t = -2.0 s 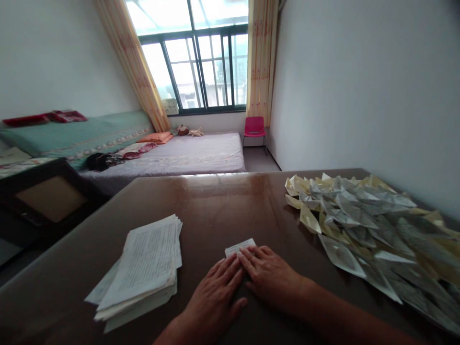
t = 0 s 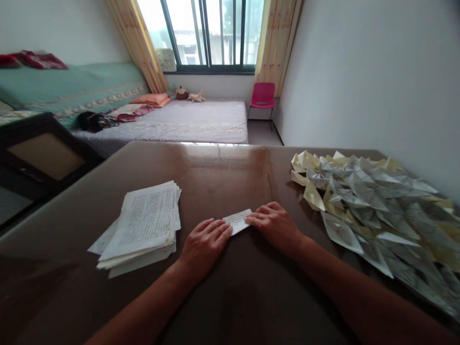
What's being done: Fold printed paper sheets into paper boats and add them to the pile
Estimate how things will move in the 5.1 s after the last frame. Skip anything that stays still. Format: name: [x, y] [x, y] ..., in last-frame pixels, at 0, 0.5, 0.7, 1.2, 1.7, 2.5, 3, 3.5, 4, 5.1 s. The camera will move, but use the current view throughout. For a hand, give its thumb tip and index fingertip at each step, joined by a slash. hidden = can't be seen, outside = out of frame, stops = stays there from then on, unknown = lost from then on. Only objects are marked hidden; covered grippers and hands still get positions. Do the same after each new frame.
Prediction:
folded white printed paper sheet: [239, 222] [240, 222] [240, 226] [235, 227] [237, 223] [238, 226] [237, 225] [239, 227] [247, 215] [235, 220]
left hand: [229, 237]/[235, 231] [222, 231]/[227, 220] [225, 234]/[231, 219] [227, 238]/[230, 233] [223, 232]/[225, 222] [221, 235]/[225, 231] [220, 234]/[225, 226] [217, 231]/[224, 213] [222, 234]/[226, 215] [225, 244]/[236, 237]
right hand: [252, 226]/[245, 222] [255, 216]/[244, 215] [253, 217]/[242, 217] [243, 238]/[234, 230] [252, 224]/[239, 227] [252, 246]/[239, 219] [253, 238]/[241, 223] [252, 217]/[246, 222] [259, 216]/[248, 206] [251, 238]/[244, 239]

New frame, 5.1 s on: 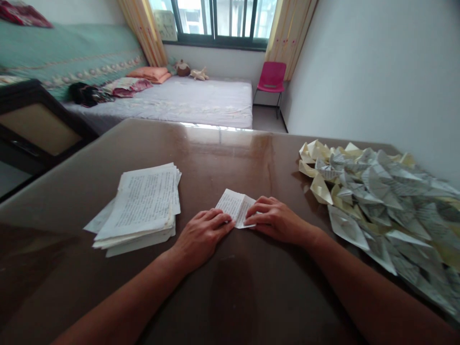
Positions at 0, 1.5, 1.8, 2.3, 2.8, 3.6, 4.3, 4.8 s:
folded white printed paper sheet: [237, 208] [233, 206] [235, 207] [235, 210] [234, 211] [255, 238] [257, 231] [258, 229]
left hand: [225, 232]/[237, 225] [228, 237]/[241, 225] [229, 236]/[241, 227] [217, 221]/[225, 213] [219, 223]/[221, 223] [245, 262]/[246, 256] [250, 236]/[243, 235] [247, 237]/[241, 235]
right hand: [253, 227]/[245, 227] [245, 212]/[249, 207] [254, 208]/[251, 205] [248, 223]/[247, 222] [249, 224]/[251, 223] [274, 240]/[268, 238] [277, 251]/[263, 248] [276, 256]/[259, 253]

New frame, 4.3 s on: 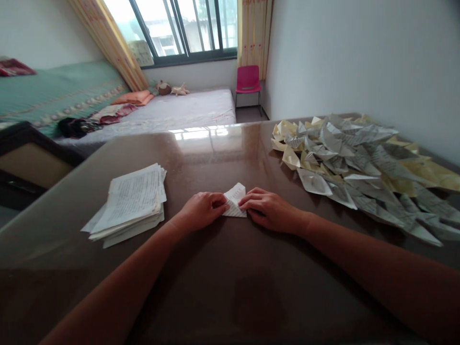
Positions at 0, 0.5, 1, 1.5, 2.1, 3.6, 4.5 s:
folded white printed paper sheet: [234, 201] [235, 199] [234, 199] [235, 198] [233, 200] [228, 230] [243, 226]
left hand: [229, 207]/[224, 210] [227, 208]/[223, 210] [227, 206]/[222, 209] [226, 215]/[234, 212] [217, 226]/[229, 215] [232, 227]/[231, 189] [231, 242]/[243, 202]
right hand: [252, 212]/[240, 213] [251, 215]/[235, 217] [248, 219]/[235, 220] [249, 221]/[235, 218] [250, 224]/[237, 220] [241, 220]/[227, 195] [246, 207]/[246, 197]

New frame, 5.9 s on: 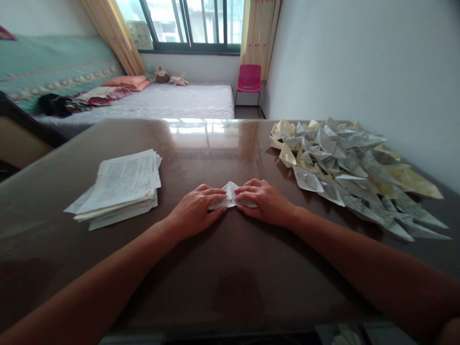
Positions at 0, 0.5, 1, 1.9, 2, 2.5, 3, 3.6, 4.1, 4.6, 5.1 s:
left hand: [226, 209]/[231, 202] [225, 209]/[230, 203] [226, 212]/[230, 200] [225, 210]/[224, 209] [224, 209]/[222, 208] [224, 206]/[220, 208] [222, 208]/[225, 207] stops
right hand: [240, 208]/[235, 203] [240, 212]/[237, 205] [241, 210]/[237, 204] [238, 211]/[240, 208] [237, 212]/[239, 207] [241, 208]/[239, 206] stops

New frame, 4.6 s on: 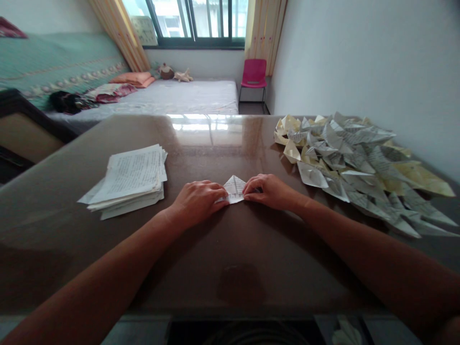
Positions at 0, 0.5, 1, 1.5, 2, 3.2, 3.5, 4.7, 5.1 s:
folded white printed paper sheet: [234, 191] [235, 190] [234, 191] [236, 192] [235, 191] [240, 190] [238, 190] [237, 197] [236, 205]
left hand: [229, 202]/[228, 198] [228, 202]/[228, 202] [225, 201]/[223, 202] [228, 198]/[227, 198] [225, 187]/[222, 189] [226, 204]/[237, 195] [226, 204]/[239, 195] [225, 195]/[227, 187] [229, 206]/[222, 198]
right hand: [246, 198]/[244, 198] [248, 197]/[245, 198] [243, 199]/[243, 193] [246, 192]/[244, 195] [248, 186]/[251, 187] [249, 187]/[251, 185] [248, 198]/[241, 194] [245, 198]/[251, 193] [247, 204]/[249, 196]

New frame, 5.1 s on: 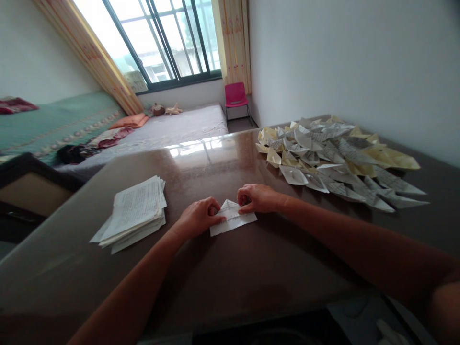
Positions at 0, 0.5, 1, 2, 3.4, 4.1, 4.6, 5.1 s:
folded white printed paper sheet: [231, 217] [232, 223] [223, 194] [230, 197] [229, 194] [231, 195] [231, 200] [233, 203]
left hand: [224, 219]/[218, 213] [227, 225]/[226, 203] [224, 202]/[221, 196] [215, 202]/[216, 205] [221, 212]/[232, 202] [214, 207]/[219, 207] [225, 206]/[229, 194] [229, 207]/[233, 194]
right hand: [240, 214]/[241, 206] [240, 217]/[239, 210] [226, 209]/[224, 201] [245, 194]/[248, 197] [241, 206]/[234, 202] [243, 196]/[243, 190] [239, 203]/[238, 200] [237, 202]/[237, 202]

